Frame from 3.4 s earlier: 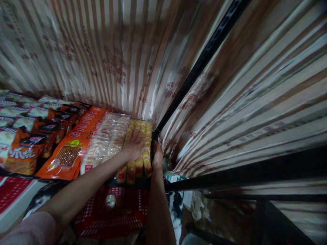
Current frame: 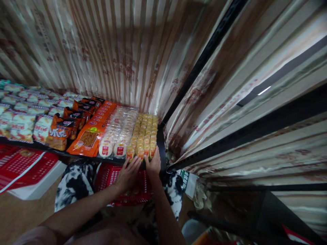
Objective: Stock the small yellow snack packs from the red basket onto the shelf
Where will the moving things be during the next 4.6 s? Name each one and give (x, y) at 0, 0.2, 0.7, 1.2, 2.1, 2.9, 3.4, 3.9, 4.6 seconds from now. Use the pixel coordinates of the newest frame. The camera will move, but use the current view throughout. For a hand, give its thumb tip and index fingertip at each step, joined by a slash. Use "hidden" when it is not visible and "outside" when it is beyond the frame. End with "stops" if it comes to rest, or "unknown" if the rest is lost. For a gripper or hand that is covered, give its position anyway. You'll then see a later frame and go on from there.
left hand: (137, 174)/(141, 163) (137, 173)/(141, 163) (136, 172)/(142, 162) (126, 172)/(130, 159) (133, 163)/(136, 156) (139, 160)/(135, 147) (143, 153)/(143, 142) stops
right hand: (146, 155)/(157, 147) (146, 154)/(159, 147) (142, 155)/(157, 146) (142, 155)/(157, 146) (142, 154)/(157, 147) (142, 153)/(157, 147) (143, 153)/(157, 147) (158, 147)/(160, 143) (156, 144)/(159, 140)

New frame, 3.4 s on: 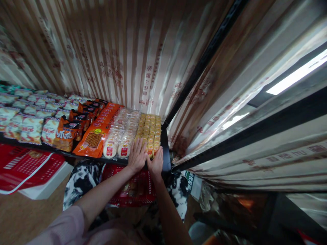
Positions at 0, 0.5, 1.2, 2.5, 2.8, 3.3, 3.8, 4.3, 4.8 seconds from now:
right hand: (147, 154)/(161, 147) (162, 148)/(164, 143) (160, 145)/(162, 141) (162, 143)/(163, 139) (163, 142)/(163, 139) (162, 141)/(162, 137) (163, 140)/(163, 136) (166, 141)/(166, 138) (159, 148)/(163, 145)

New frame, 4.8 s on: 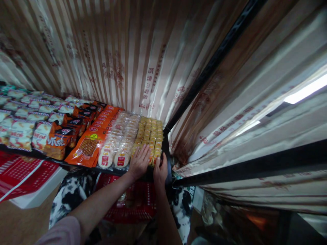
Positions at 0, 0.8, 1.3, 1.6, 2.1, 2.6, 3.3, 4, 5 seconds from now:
left hand: (149, 160)/(151, 150) (150, 161)/(152, 150) (150, 163)/(152, 150) (150, 163)/(152, 151) (151, 162)/(154, 153) (151, 162)/(151, 149) (143, 172)/(142, 158) (141, 178)/(144, 167) (140, 181)/(144, 170)
right hand: (159, 158)/(163, 153) (158, 158)/(161, 154) (154, 164)/(161, 156) (156, 162)/(161, 154) (161, 158)/(163, 151) (161, 151)/(161, 145) (161, 151)/(161, 145) (162, 151)/(164, 146) (151, 166)/(155, 160)

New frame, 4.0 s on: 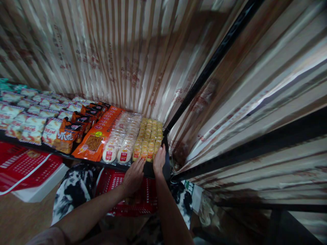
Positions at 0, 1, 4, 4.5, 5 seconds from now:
left hand: (142, 173)/(145, 163) (141, 176)/(145, 166) (128, 192)/(127, 193) (128, 195)/(129, 193) unknown
right hand: (162, 149)/(164, 144) (152, 162)/(155, 157) (124, 191)/(124, 191) (127, 196)/(126, 195) unknown

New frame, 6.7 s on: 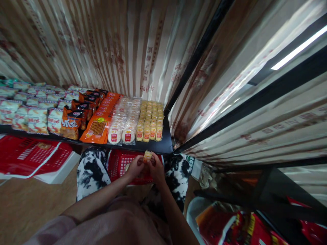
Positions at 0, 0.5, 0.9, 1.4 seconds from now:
small yellow snack pack: (148, 157) (152, 149) (153, 144) (154, 139)
left hand: (144, 165)/(146, 159) (148, 155)/(149, 149) (149, 150)/(151, 144) (149, 147)/(151, 139)
right hand: (149, 161)/(150, 152) (153, 154)/(157, 145) (154, 150)/(157, 142) (155, 146)/(158, 138)

